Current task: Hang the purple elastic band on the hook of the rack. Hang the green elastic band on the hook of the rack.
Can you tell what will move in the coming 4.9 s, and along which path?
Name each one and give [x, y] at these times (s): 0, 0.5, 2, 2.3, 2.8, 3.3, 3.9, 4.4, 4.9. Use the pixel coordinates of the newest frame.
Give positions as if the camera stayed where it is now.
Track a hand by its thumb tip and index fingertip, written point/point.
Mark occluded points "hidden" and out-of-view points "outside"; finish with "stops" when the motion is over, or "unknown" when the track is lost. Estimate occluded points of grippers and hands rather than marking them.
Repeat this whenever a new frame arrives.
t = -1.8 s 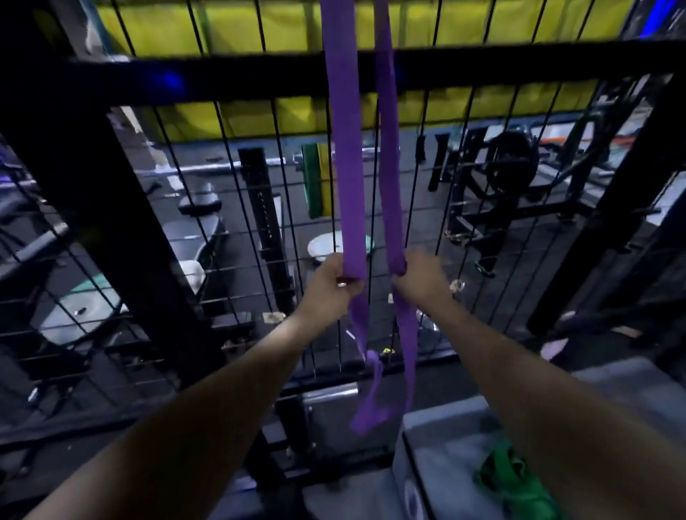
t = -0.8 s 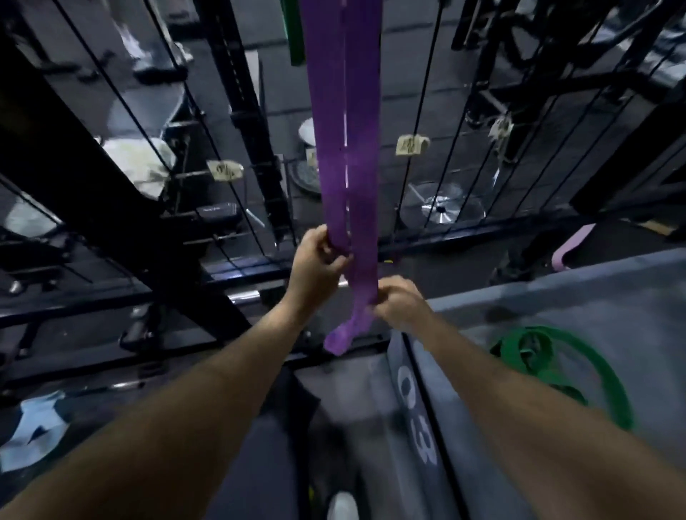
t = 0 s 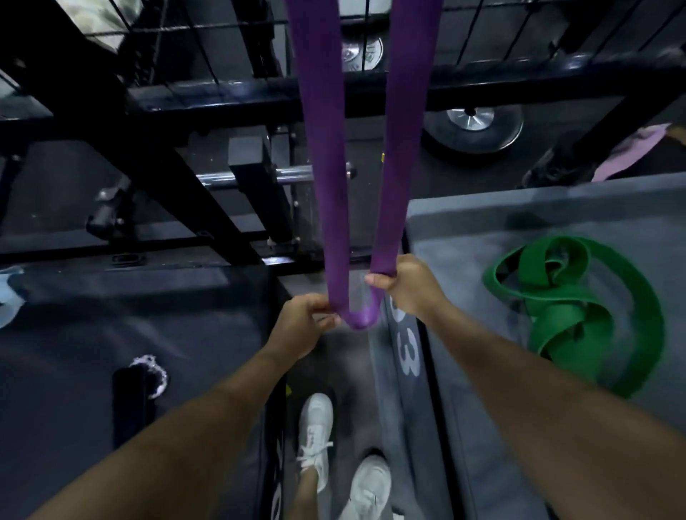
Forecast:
purple elastic band: [327, 145] [287, 139] hidden hidden hidden hidden hidden hidden hidden
green elastic band: [568, 311] [568, 311] [640, 302] [637, 307] [575, 309] [628, 293] hidden hidden hidden
left hand: [337, 322]/[343, 309] [345, 274]/[336, 279] [563, 264]/[556, 269] [534, 274]/[527, 282] [538, 253]/[533, 235] [570, 227]/[577, 198] unknown
right hand: [366, 275]/[370, 280] [392, 249]/[401, 253] [628, 317]/[632, 300] [628, 316]/[609, 291] [565, 282]/[570, 288] [634, 229]/[626, 219] unknown

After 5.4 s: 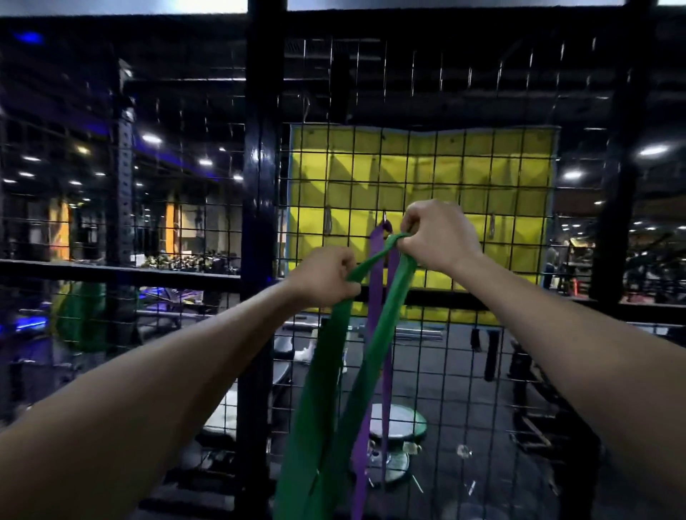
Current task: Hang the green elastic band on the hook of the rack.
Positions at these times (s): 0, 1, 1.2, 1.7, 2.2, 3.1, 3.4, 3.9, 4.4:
green elastic band: [324, 391] [321, 328] [322, 319] [303, 292] [320, 275] [327, 268] [318, 263] [325, 268] [322, 272]
left hand: [359, 286]/[356, 277] [333, 258]/[334, 252] [331, 246]/[336, 248] [317, 236]/[316, 234] [318, 221]/[318, 217] [320, 217]/[321, 214] [320, 207]/[322, 215] [323, 207]/[321, 215] [319, 211]/[319, 219]
right hand: [397, 237]/[399, 234] [326, 258]/[331, 242] [332, 259]/[332, 242] [336, 216]/[335, 222] [324, 214]/[327, 217] [321, 213]/[328, 216] [324, 212]/[330, 217] [328, 212]/[332, 218] [322, 212]/[329, 219]

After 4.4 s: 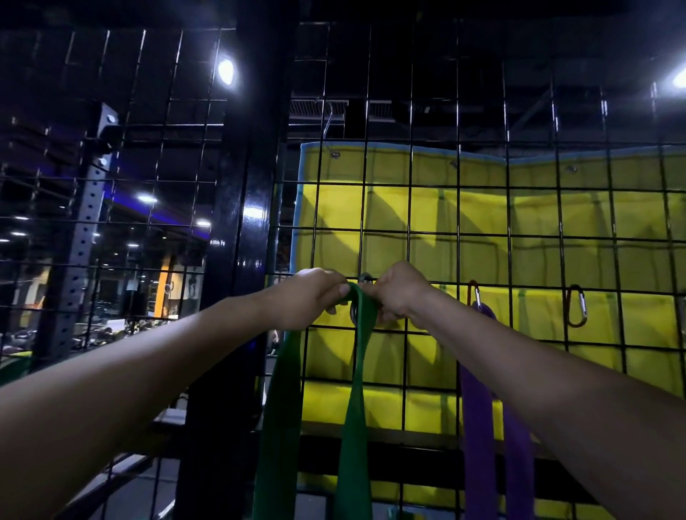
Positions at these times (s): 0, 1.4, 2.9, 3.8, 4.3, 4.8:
green elastic band: [356, 413] [373, 414] [371, 438] [378, 473] [389, 492] outside
left hand: [351, 286]/[350, 299] [349, 305]/[351, 295] [375, 310]/[356, 324] [368, 317]/[366, 320] [365, 361]/[366, 329] [336, 483]/[336, 408]
right hand: [353, 285]/[364, 297] [353, 284]/[364, 296] [361, 284]/[365, 302] [371, 339]/[373, 317] [393, 359]/[378, 307] [380, 478]/[395, 405]

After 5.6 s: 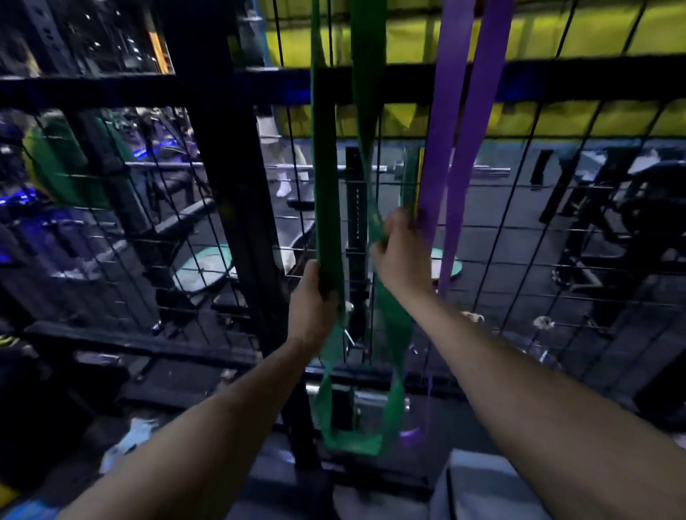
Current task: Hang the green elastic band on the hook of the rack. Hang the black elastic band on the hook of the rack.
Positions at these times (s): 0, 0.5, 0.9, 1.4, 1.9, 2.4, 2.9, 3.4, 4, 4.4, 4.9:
green elastic band: [329, 231] [351, 305] [387, 358] [386, 371] [277, 390] [361, 388] outside stops
left hand: [330, 291]/[332, 273] [348, 401]/[345, 404] [318, 414]/[312, 411] [337, 501]/[337, 487] [300, 486]/[290, 481] [344, 473]/[339, 467] [379, 504]/[357, 470] outside outside outside outside
right hand: [379, 238]/[389, 223] [355, 393]/[355, 377] [381, 405]/[386, 407] [378, 491]/[378, 490] [433, 494]/[438, 496] [377, 465]/[386, 463] outside outside outside outside outside

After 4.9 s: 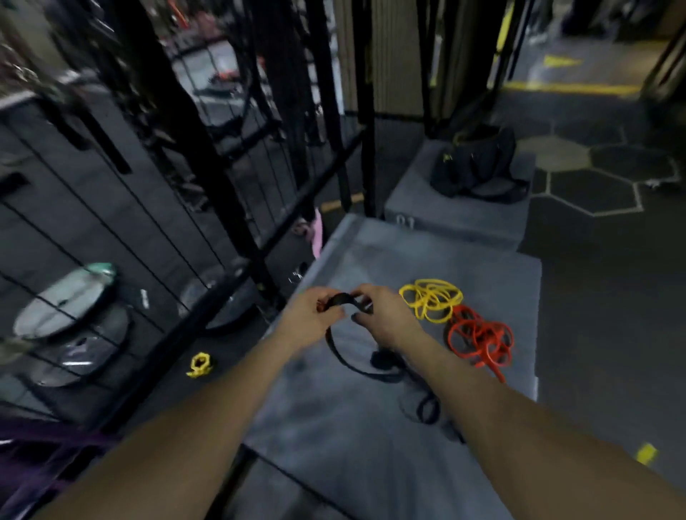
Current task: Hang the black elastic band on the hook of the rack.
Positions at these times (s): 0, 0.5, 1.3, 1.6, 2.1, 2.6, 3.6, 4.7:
black elastic band: [386, 365] [269, 278] outside outside outside outside outside outside
left hand: [340, 310]/[346, 309] [64, 66]/[80, 64] unknown
right hand: [352, 316]/[351, 300] [80, 26]/[105, 36] unknown

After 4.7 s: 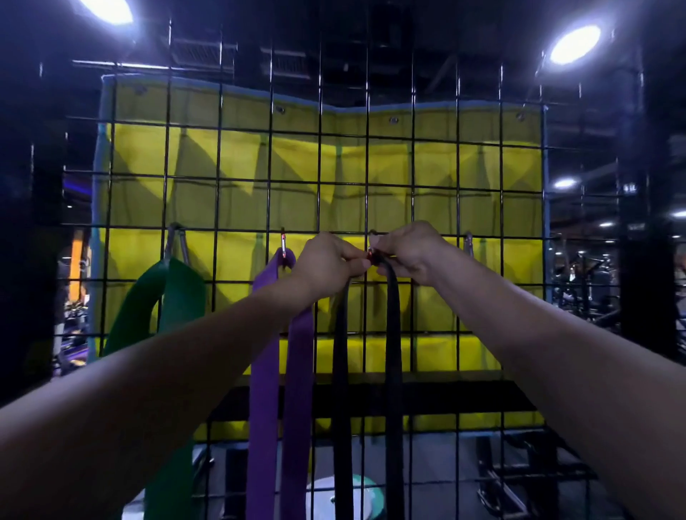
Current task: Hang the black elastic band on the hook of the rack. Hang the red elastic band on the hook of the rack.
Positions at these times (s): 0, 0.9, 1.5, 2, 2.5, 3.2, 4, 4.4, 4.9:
black elastic band: [393, 381] outside stops
red elastic band: hidden hidden hidden hidden hidden hidden outside outside [456, 412]
left hand: [367, 260]/[369, 262] [393, 357]/[405, 325] outside unknown
right hand: [368, 240]/[371, 250] [445, 350]/[444, 326] outside unknown

